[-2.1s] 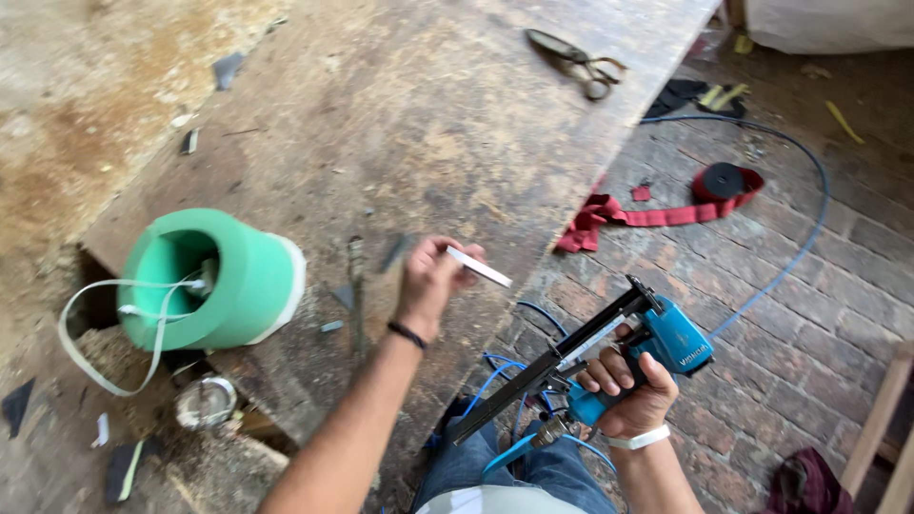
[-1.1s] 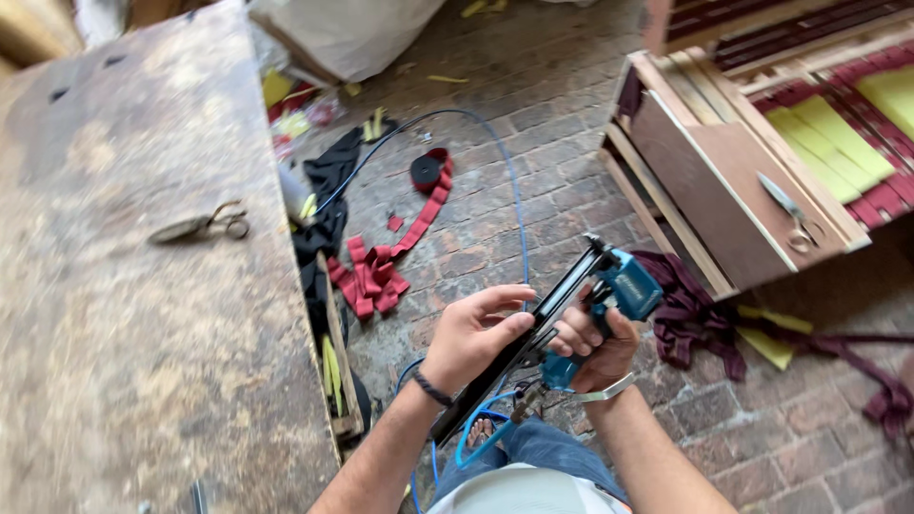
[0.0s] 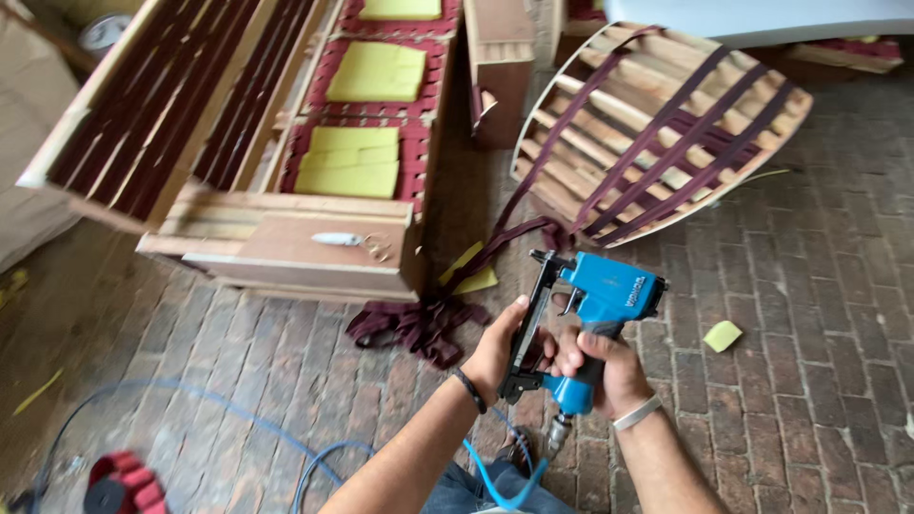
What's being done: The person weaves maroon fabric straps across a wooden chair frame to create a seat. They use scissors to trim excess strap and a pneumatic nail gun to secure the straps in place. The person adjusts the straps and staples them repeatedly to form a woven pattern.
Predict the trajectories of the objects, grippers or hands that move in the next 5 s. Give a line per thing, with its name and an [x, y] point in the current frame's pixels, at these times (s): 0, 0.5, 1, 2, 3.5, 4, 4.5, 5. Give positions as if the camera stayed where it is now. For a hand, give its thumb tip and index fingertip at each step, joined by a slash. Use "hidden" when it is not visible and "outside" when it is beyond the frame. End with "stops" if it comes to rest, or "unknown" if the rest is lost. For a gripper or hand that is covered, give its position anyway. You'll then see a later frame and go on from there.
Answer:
blue pneumatic staple gun: [588, 317] [648, 175] [707, 137] [734, 88] [737, 71] [731, 70] [735, 58] [701, 95]
blue air hose: [507, 493] [585, 259] [655, 225] [704, 129] [735, 121] [739, 120] [739, 108] hidden
left hand: [521, 298]/[547, 347] [563, 199]/[565, 213] [569, 125]/[571, 138] [657, 104]/[646, 114] [642, 98]/[635, 102] [631, 102]/[626, 106] [631, 100]/[626, 104] [648, 77]/[642, 81]
right hand: [587, 330]/[570, 326] [621, 186]/[626, 181] [683, 141]/[688, 149] [720, 90]/[721, 94] [730, 72]/[732, 75] [723, 74]/[723, 76] [725, 61]/[727, 65] [687, 94]/[690, 102]

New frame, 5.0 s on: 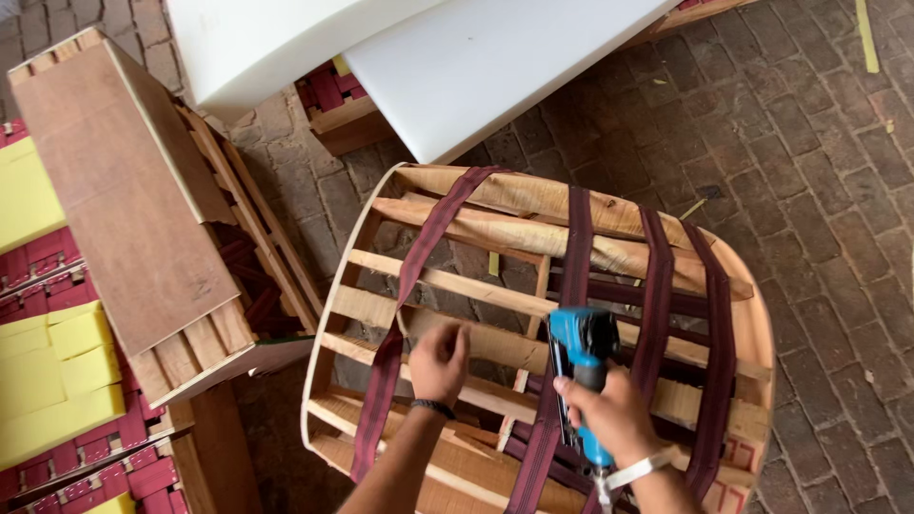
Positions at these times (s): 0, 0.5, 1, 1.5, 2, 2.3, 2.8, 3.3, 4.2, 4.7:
blue pneumatic staple gun: [583, 364] [552, 399] [551, 395] [561, 381] [557, 354] [543, 326] [521, 318] [506, 414] [455, 491] [454, 492]
long maroon webbing strap: [401, 300] [461, 282] [535, 283] [521, 292] [508, 331] [505, 309] [484, 309] [499, 309] [489, 311] [492, 311]
blue air hose: hidden hidden hidden hidden outside outside [508, 470] outside outside outside
left hand: [463, 325]/[457, 325] [502, 229]/[495, 240] [591, 160]/[600, 177] [514, 372]/[515, 400] [471, 506]/outside [466, 496]/outside [452, 452]/[453, 465] [466, 431]/[466, 440] [468, 413]/[469, 417] [470, 410]/[470, 413]
right hand: [556, 380]/[568, 389] [540, 432]/[550, 435] [536, 426]/[540, 427] [544, 402]/[547, 409] [537, 379]/[540, 388] [522, 350]/[525, 345] [501, 333]/[505, 330] [479, 408]/[492, 397] [436, 501]/[444, 504] [437, 501]/[445, 503]

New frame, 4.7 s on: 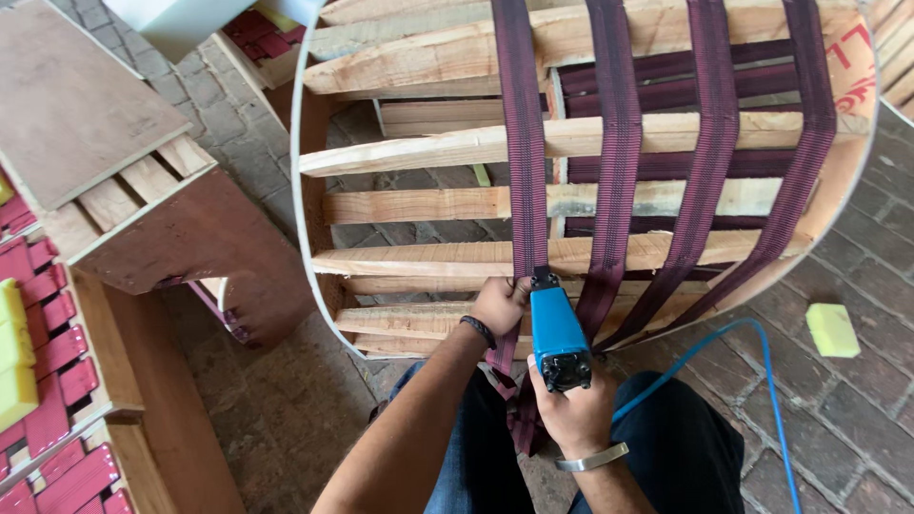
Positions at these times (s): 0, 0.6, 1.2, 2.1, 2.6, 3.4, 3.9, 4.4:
blue pneumatic staple gun: [557, 336] [569, 333] [551, 339] [615, 204] [594, 149] [601, 88] [588, 79] [591, 25]
long maroon webbing strap: [526, 150] [531, 151] [538, 146] [549, 120] [554, 108] [528, 141] [542, 92] [542, 92]
blue air hose: [728, 327] [729, 321] [720, 322] [658, 400] [686, 391] [733, 329] [683, 222] [629, 121]
left hand: [533, 278]/[531, 296] [538, 278]/[540, 291] [543, 286]/[542, 289] [552, 278]/[548, 296] [560, 273]/[553, 293] [537, 301]/[537, 319] [435, 36]/[426, 39] outside
right hand: [534, 358]/[548, 363] [539, 358]/[549, 371] [527, 361]/[540, 371] [578, 243]/[596, 235] [567, 193]/[568, 187] [571, 129]/[583, 134] [553, 108]/[570, 116] [556, 52]/[568, 55]

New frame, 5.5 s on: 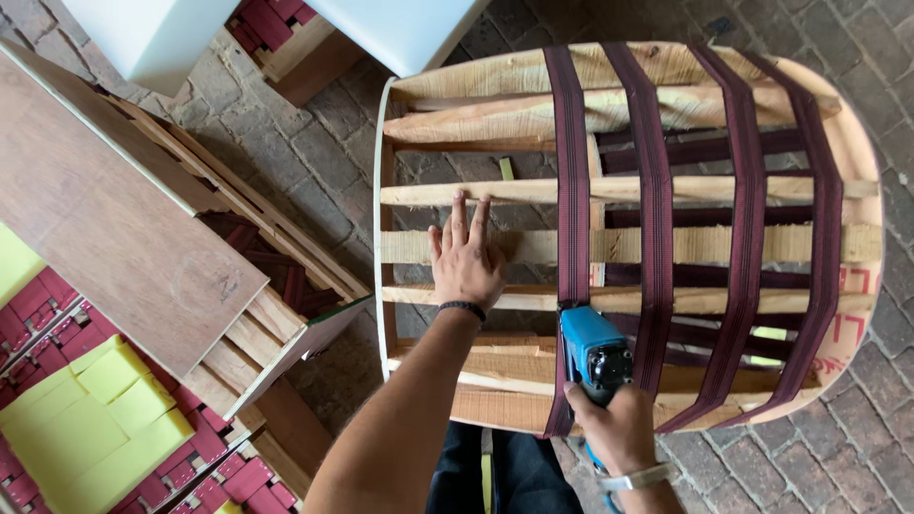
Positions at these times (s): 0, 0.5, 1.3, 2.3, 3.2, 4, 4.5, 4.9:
blue pneumatic staple gun: [593, 357] [626, 227] [612, 194] [590, 61] [577, 28] [688, 172] [672, 402] outside
blue air hose: [597, 471] [643, 427] [654, 417] [688, 300] [704, 221] [638, 364] [592, 462] [577, 505]
left hand: [489, 251]/[482, 193] [490, 255]/[482, 198] [486, 249]/[480, 190] [490, 255]/[471, 196] [483, 262]/[468, 204] [469, 258]/[458, 202] [466, 229]/[444, 175] [444, 356]/[418, 311]
right hand: [569, 384]/[581, 395] [595, 244]/[600, 249] [584, 218]/[591, 219] [571, 82]/[579, 87] [570, 40]/[574, 47] [660, 203]/[668, 208] [640, 419]/[647, 434] outside

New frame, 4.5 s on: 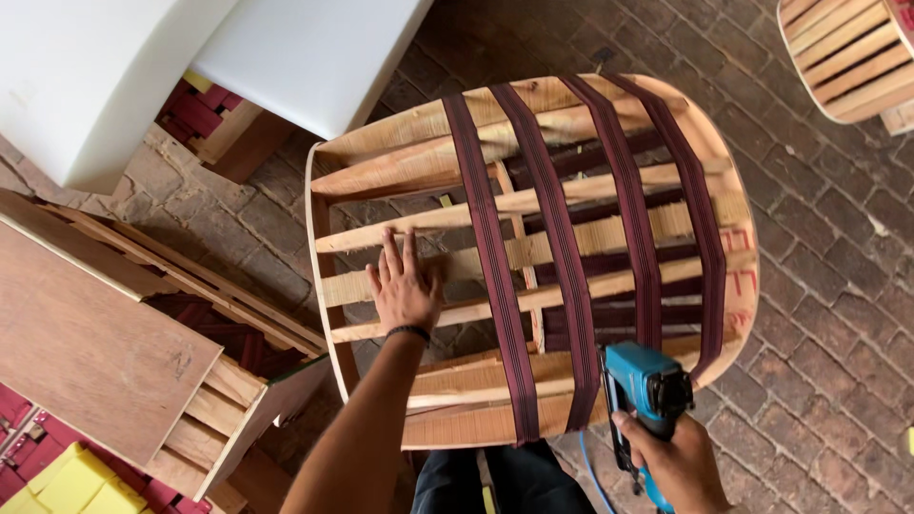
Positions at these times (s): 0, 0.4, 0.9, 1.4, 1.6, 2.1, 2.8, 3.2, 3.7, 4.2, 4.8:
blue pneumatic staple gun: [646, 400] outside outside outside outside outside outside outside hidden hidden hidden
blue air hose: [593, 471] outside outside outside outside outside outside outside outside outside hidden
left hand: [433, 274]/[405, 229] [433, 397]/[401, 358] outside/[429, 512] outside outside outside outside outside outside outside outside
right hand: [620, 421]/[630, 434] outside outside outside outside outside outside outside outside outside outside

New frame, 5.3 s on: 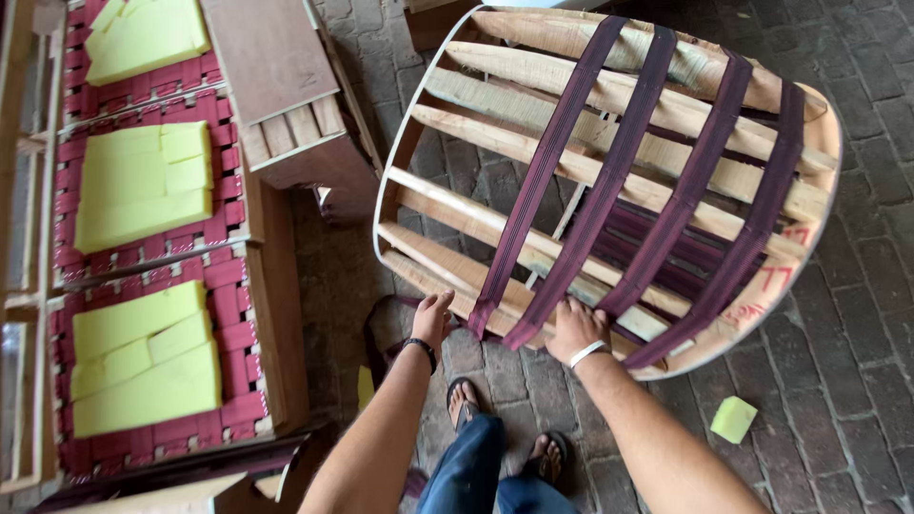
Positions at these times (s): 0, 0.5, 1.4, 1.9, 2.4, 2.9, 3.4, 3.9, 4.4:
curved slatted wooden chair frame: [607, 186] [606, 210] [558, 255] [543, 202] [549, 148] [570, 114] [562, 107] [568, 82] [544, 110]
left hand: [448, 295]/[441, 297] [461, 281]/[464, 283] [531, 199]/[502, 215] [549, 118]/[522, 128] [529, 216]/[510, 170] [522, 197]/[519, 156] [511, 213]/[510, 183] [513, 204]/[510, 182] [613, 419]/[636, 412]
right hand: [542, 341]/[556, 300] [556, 342]/[560, 338] [652, 162]/[662, 113] [577, 241]/[584, 217] [568, 253]/[567, 230] [564, 264]/[569, 236] [573, 272]/[573, 245] outside/[585, 506] outside

